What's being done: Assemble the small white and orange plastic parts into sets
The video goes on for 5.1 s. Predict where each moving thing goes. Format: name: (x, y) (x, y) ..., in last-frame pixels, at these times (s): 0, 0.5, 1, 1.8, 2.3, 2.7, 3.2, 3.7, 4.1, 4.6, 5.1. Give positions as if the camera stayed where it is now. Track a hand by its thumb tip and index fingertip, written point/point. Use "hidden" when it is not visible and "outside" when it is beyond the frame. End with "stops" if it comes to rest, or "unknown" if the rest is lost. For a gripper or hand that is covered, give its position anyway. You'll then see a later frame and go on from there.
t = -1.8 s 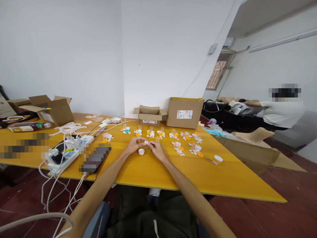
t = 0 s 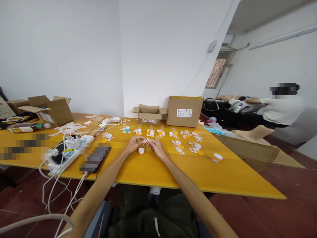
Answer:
left hand: (145, 142)/(146, 141) (141, 141)/(142, 142) (143, 144)/(141, 145) (142, 144)/(143, 144) (142, 141)/(142, 144) (143, 140)/(141, 145) (146, 147)/(145, 149) (144, 157)/(145, 152) stops
right hand: (148, 139)/(147, 147) (151, 145)/(150, 147) (151, 145)/(150, 146) (148, 146)/(145, 145) (147, 147)/(143, 146) (151, 146)/(147, 146) (157, 147)/(150, 145) (158, 145)/(152, 145) (156, 144)/(151, 145) (161, 143)/(156, 144) (160, 144)/(155, 143)

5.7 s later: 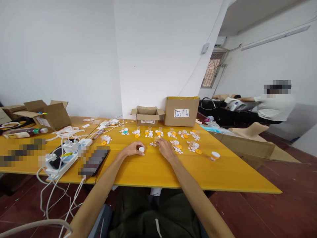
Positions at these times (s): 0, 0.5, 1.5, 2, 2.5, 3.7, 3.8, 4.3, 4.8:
white round jar lid: (142, 149) (142, 149) (142, 149) (142, 148) (144, 145) (144, 143) (144, 143) (142, 142) hidden
small clear jar with orange contents: (142, 153) (142, 152) (142, 152) (142, 152) (144, 148) (147, 148) (147, 148) (145, 150) (144, 153)
left hand: (145, 156)/(145, 151) (145, 155)/(145, 150) (145, 155)/(145, 151) (146, 154)/(145, 149) (148, 150)/(147, 145) (146, 144)/(147, 145) (145, 142)/(146, 145) (143, 141)/(143, 144) (143, 147)/(144, 147)
right hand: (159, 144)/(154, 144) (160, 145)/(156, 142) (157, 143)/(149, 138) (152, 144)/(149, 143) (144, 146)/(145, 144) (144, 150)/(146, 146) (144, 151)/(145, 146) (142, 156)/(141, 151) (141, 158)/(141, 153)

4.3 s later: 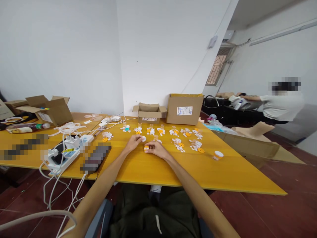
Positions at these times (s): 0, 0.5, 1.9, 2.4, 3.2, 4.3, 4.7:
left hand: (145, 138)/(144, 141) (144, 144)/(146, 145) (147, 152)/(146, 149) stops
right hand: (144, 153)/(143, 149) (142, 155)/(142, 150) (145, 149)/(146, 151) (145, 149)/(146, 150) (147, 148)/(147, 150) (151, 146)/(150, 148) (146, 149)/(145, 150)

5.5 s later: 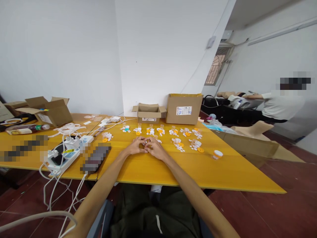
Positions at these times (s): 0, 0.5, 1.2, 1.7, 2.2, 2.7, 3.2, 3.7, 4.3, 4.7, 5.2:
right hand: (144, 149)/(144, 151) (146, 145)/(146, 147) (150, 144)/(148, 146) (150, 145)/(146, 146) (154, 144)/(147, 143) (152, 145)/(148, 145) (155, 144)/(151, 144) (154, 144)/(151, 144) (152, 144)/(148, 142) (148, 146)/(147, 147) (147, 147)/(145, 149)

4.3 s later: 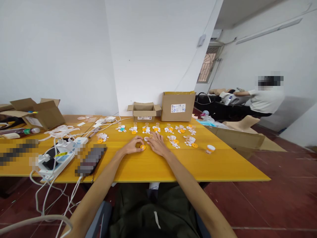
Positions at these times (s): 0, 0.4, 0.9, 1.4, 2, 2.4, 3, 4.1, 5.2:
right hand: (148, 142)/(144, 141) (144, 145)/(143, 146) (143, 146)/(141, 148) (145, 143)/(141, 144) (142, 149)/(143, 149) (144, 142)/(143, 144) (141, 144)/(143, 146) (150, 143)/(148, 144) (152, 136)/(149, 133)

